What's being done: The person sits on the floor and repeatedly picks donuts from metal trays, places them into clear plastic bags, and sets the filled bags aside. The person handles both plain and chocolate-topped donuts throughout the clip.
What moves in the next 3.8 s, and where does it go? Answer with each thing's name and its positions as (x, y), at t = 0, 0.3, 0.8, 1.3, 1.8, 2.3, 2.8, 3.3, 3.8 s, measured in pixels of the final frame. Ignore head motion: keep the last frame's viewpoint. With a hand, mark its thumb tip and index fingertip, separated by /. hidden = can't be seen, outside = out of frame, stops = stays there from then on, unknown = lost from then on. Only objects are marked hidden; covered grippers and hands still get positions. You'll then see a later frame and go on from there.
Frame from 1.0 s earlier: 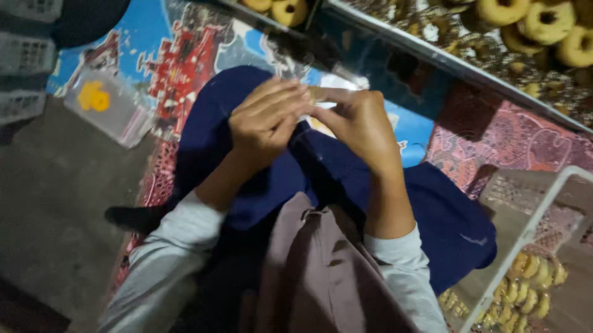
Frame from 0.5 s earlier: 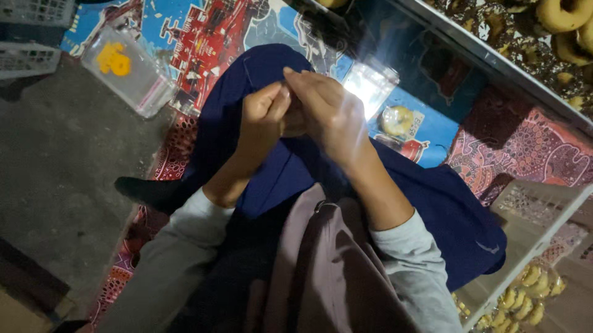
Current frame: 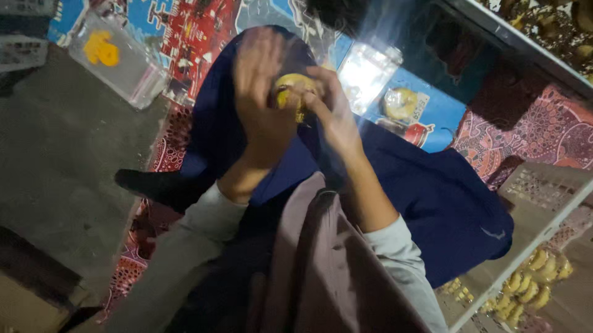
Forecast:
chocolate donut in clear bag: (295, 94) (291, 106) (327, 90) (408, 104) (417, 102) (429, 100) stops
clear plastic bag with yellow logo: (367, 76) (367, 76) (367, 76) (383, 77) (476, 36) outside outside outside (326, 91)
chocolate sprinkle donut: hidden hidden hidden hidden hidden hidden outside outside (319, 106)
left hand: (285, 80)/(278, 64) (266, 71)/(278, 73) (324, 95)/(317, 102) (372, 76)/(378, 73) (457, 32)/(471, 14) outside outside outside (319, 71)/(325, 68)
right hand: (308, 108)/(310, 82) (317, 76)/(304, 76) (361, 93)/(361, 89) (433, 79)/(454, 71) (465, 60)/(489, 37) outside (506, 24)/outside (506, 3)/outside (350, 80)/(354, 73)

